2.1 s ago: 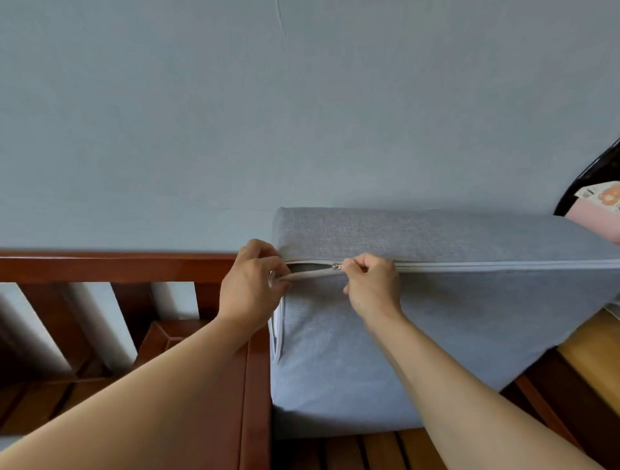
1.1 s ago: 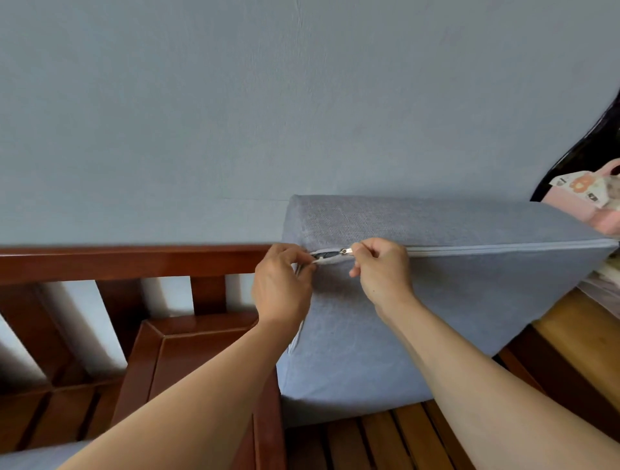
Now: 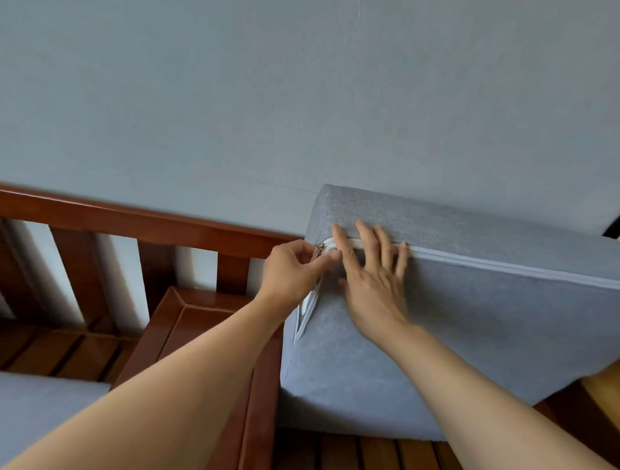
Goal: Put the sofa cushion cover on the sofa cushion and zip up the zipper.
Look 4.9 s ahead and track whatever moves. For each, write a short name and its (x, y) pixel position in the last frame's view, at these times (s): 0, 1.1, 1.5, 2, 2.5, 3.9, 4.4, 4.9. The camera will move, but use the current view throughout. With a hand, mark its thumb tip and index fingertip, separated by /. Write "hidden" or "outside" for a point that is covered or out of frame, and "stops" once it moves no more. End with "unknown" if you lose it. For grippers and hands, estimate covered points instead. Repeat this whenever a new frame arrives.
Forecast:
gray covered sofa cushion: (446, 310) (425, 333) (413, 332) (420, 335) (474, 329) (570, 460) outside outside
left hand: (335, 247)/(323, 263) (292, 324)/(297, 341) (287, 337)/(290, 352) (288, 338)/(293, 345) (393, 309)/(398, 293) outside outside outside
right hand: (348, 286)/(339, 227) (331, 305)/(310, 272) (327, 335)/(300, 303) (330, 340)/(306, 306) (440, 337)/(437, 273) outside outside outside

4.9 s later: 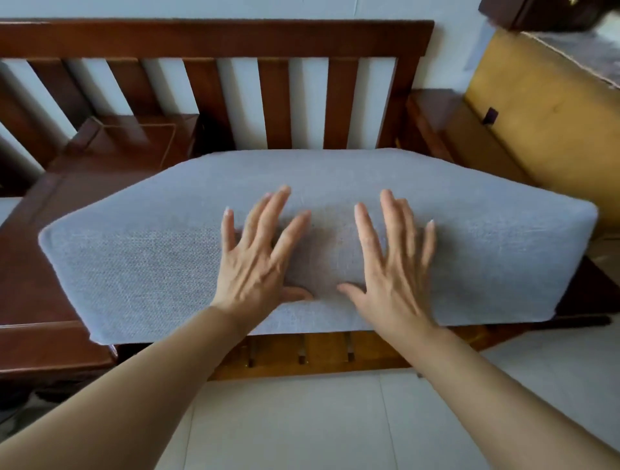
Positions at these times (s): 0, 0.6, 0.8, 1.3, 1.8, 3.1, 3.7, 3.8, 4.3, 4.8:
gray covered sofa cushion: (320, 228) (318, 241) (315, 243) (313, 244) (311, 234) (335, 238) (327, 238) (315, 234) stops
left hand: (302, 305)/(302, 215) (302, 356)/(307, 294) (301, 359)/(309, 308) (307, 371)/(321, 344) (295, 378)/(298, 306) (232, 376)/(256, 331) (240, 402)/(275, 350) (249, 419)/(285, 367) (250, 419)/(271, 385) outside
right hand: (340, 288)/(359, 208) (346, 344)/(355, 282) (349, 348)/(352, 295) (364, 363)/(346, 324) (366, 364)/(356, 307) (330, 354)/(305, 319) (386, 382)/(396, 327) (421, 396)/(426, 340) (423, 404)/(401, 358) (337, 394)/(333, 321)

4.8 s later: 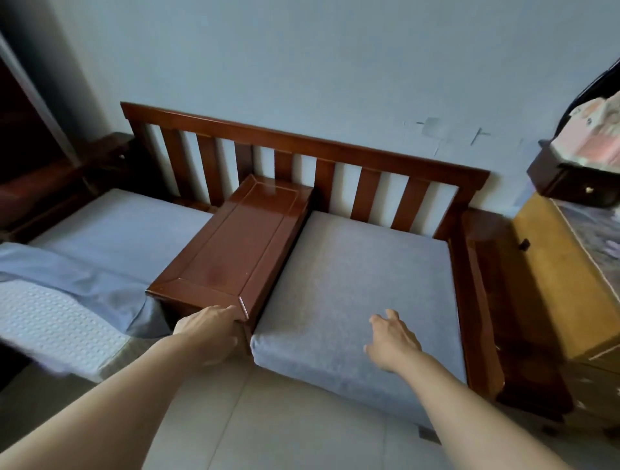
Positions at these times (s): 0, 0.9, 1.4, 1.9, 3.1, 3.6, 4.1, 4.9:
gray zippered cushion cover: (111, 254) (111, 254) (111, 254) (111, 254) (111, 254) (111, 254) (111, 254) (99, 264)
left hand: (233, 331)/(242, 312) outside outside outside (13, 333)/(42, 306) (34, 354)/(69, 321) (52, 351)/(77, 319) (80, 317)/(86, 323)
right hand: (368, 340)/(372, 322) (37, 275)/(66, 245) outside/(8, 207) outside (41, 343)/(64, 310) (80, 377)/(89, 336) (80, 362)/(99, 329) (110, 337)/(111, 334)

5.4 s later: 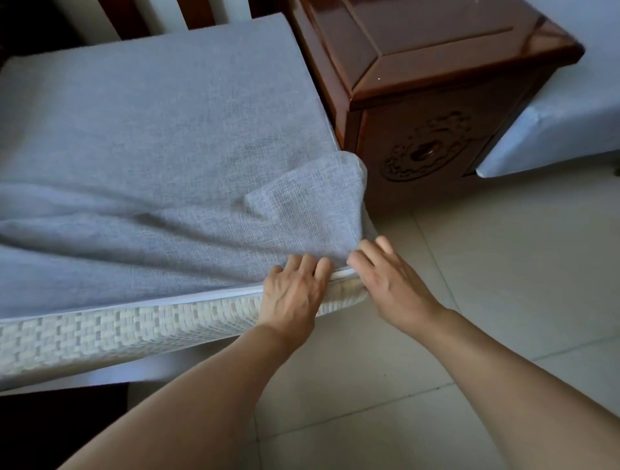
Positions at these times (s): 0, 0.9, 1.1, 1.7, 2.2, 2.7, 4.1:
gray zippered cushion cover: (174, 170) (194, 198) (193, 197) (196, 197) (195, 206) (197, 196) (198, 216)
left hand: (293, 310)/(313, 281) (299, 354)/(306, 344) (291, 351)/(303, 343) (286, 347)/(301, 337) (256, 355)/(270, 325) (124, 346)/(124, 327) (177, 386)/(196, 350)
right hand: (380, 273)/(359, 272) (359, 317)/(348, 317) (357, 321)/(349, 324) (356, 309)/(372, 300) (303, 347)/(318, 326) (238, 365)/(235, 345) (257, 393)/(243, 352)

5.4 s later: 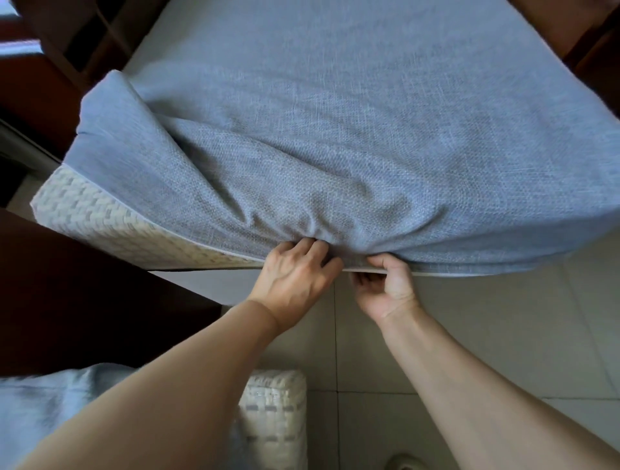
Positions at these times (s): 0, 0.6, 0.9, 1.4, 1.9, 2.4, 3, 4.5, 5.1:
cream woven sofa cushion: (329, 136) (327, 10) outside outside outside outside outside outside outside
gray zippered cushion cover: (344, 126) outside outside hidden hidden hidden hidden outside outside
left hand: (315, 267)/(320, 272) outside/(308, 10) outside unknown
right hand: (361, 257)/(365, 249) (387, 61)/(403, 39) outside unknown

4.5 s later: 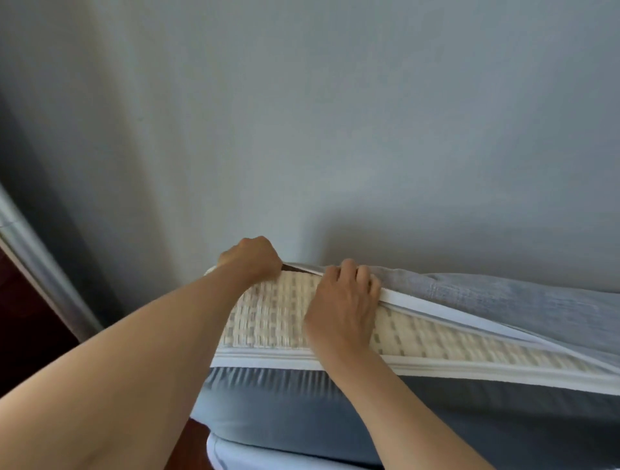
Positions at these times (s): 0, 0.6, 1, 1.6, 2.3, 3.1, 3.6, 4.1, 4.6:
cream woven sofa cushion: (426, 373) (362, 365) (356, 377) (363, 388) (359, 416) (411, 440) (442, 422) (480, 438) (500, 433)
gray zippered cushion cover: (475, 300) (405, 283) (381, 290) (364, 308) (355, 328) (403, 343) (437, 329) (478, 340) (504, 350)
left hand: (264, 264)/(272, 269) (256, 249)/(241, 266) (254, 265)/(242, 286) (180, 304)/(186, 299) (174, 372)/(173, 354) (182, 404)/(172, 370) (405, 434)/(416, 371) (466, 433)/(474, 379) outside
right hand: (327, 289)/(326, 275) (263, 258)/(277, 273) (280, 260)/(284, 281) (248, 306)/(237, 299) (183, 378)/(220, 346) (271, 372)/(276, 373) (551, 396)/(530, 366) (590, 415)/(574, 392) outside

